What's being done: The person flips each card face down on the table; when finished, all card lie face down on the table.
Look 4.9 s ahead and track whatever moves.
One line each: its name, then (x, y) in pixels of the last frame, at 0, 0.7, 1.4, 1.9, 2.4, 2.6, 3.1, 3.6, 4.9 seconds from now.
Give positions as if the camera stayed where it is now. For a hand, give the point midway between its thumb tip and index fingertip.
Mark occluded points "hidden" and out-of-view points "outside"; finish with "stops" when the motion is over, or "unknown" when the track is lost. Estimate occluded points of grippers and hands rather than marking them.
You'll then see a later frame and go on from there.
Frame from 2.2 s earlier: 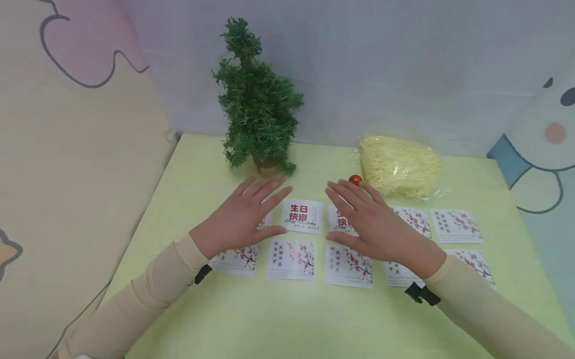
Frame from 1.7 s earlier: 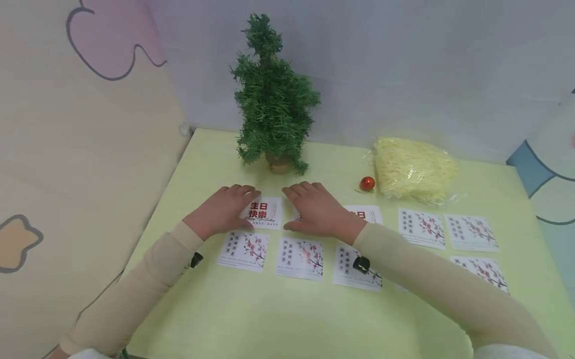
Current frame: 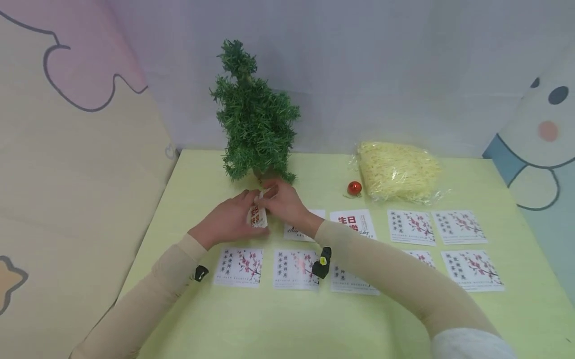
white birthday card with red characters: (258, 212) (248, 221) (249, 225) stops
left hand: (264, 214) (248, 217) (249, 225) (300, 225) (307, 222) (311, 216) (300, 214) (294, 228) (349, 226)
right hand: (260, 195) (251, 229) (283, 222) (311, 230) (314, 206) (315, 196) (303, 223) (298, 232) (355, 225)

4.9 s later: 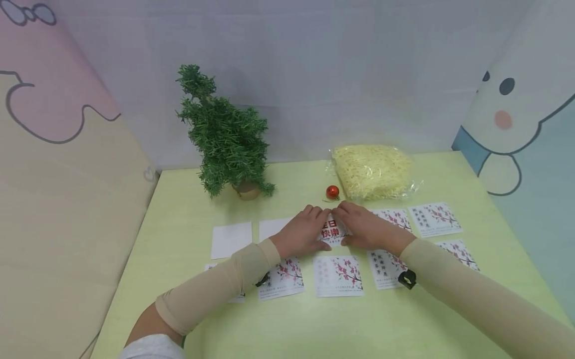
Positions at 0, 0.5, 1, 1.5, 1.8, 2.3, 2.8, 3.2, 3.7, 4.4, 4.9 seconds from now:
left hand: (329, 229) (330, 226) (337, 219) (328, 224) (324, 234) (328, 231) (382, 232) (391, 227) (397, 222) (397, 209) (390, 227)
right hand: (335, 228) (334, 219) (340, 203) (332, 235) (332, 238) (365, 229) (393, 224) (393, 222) (397, 202) (390, 219) (387, 230)

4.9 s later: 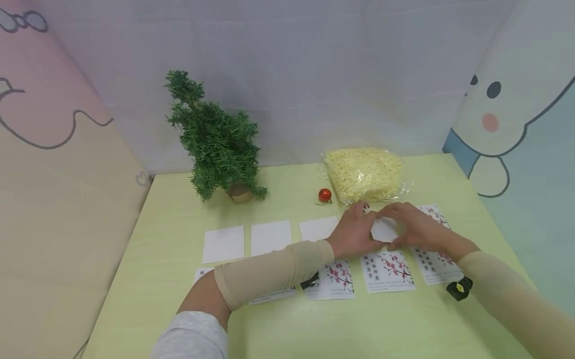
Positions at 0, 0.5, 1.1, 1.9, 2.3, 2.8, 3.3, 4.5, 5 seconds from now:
white card with plum blossom print: (427, 220) (427, 220) (426, 221) (436, 207) (431, 208) (428, 214) (429, 222) (421, 223) (421, 223)
left hand: (381, 229) (370, 239) (415, 227) (429, 209) (436, 202) (429, 209) (424, 227) (268, 254) (216, 289)
right hand: (379, 232) (379, 231) (435, 220) (435, 203) (434, 213) (424, 224) (430, 231) (307, 238) (239, 275)

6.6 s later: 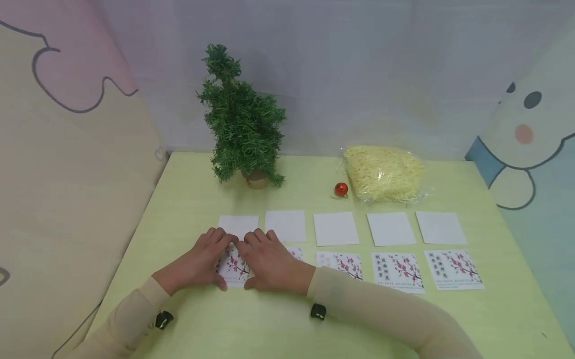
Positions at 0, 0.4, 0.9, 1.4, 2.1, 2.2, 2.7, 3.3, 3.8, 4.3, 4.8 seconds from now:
white card with plum blossom print: (232, 267) (230, 267) (228, 269) (228, 265) (220, 278) (221, 278) (226, 273) stops
left hand: (231, 266) (228, 267) (234, 267) (224, 264) (222, 288) (222, 288) (228, 281) (271, 276) (280, 265) (288, 259) (280, 259)
right hand: (238, 265) (233, 268) (230, 261) (230, 277) (233, 286) (234, 286) (253, 278) (289, 274) (283, 263) (295, 254) (284, 266)

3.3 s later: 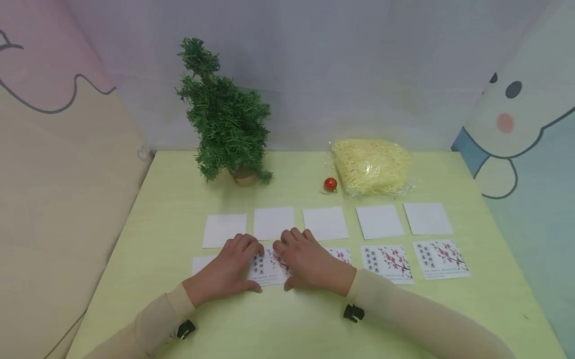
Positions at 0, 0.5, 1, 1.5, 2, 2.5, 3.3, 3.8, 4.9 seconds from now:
left hand: (261, 274) (269, 263) (278, 257) (269, 257) (266, 275) (269, 268) (326, 272) (331, 254) (326, 268)
right hand: (280, 272) (273, 262) (284, 252) (273, 264) (276, 271) (284, 267) (337, 268) (334, 251) (336, 274)

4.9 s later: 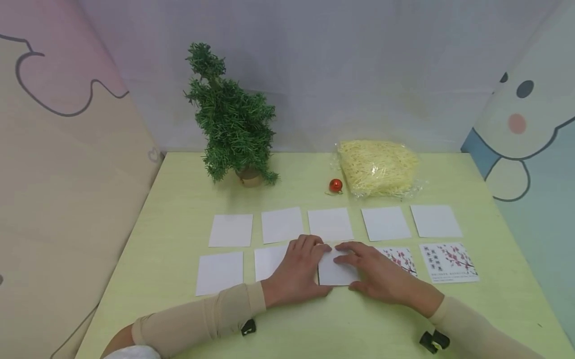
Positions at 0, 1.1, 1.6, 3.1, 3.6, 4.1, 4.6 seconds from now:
left hand: (330, 269) (375, 271) (385, 262) (387, 264) (377, 283) (417, 273) (432, 267)
right hand: (340, 275) (398, 269) (398, 258) (396, 270) (397, 273) (458, 263) (456, 260)

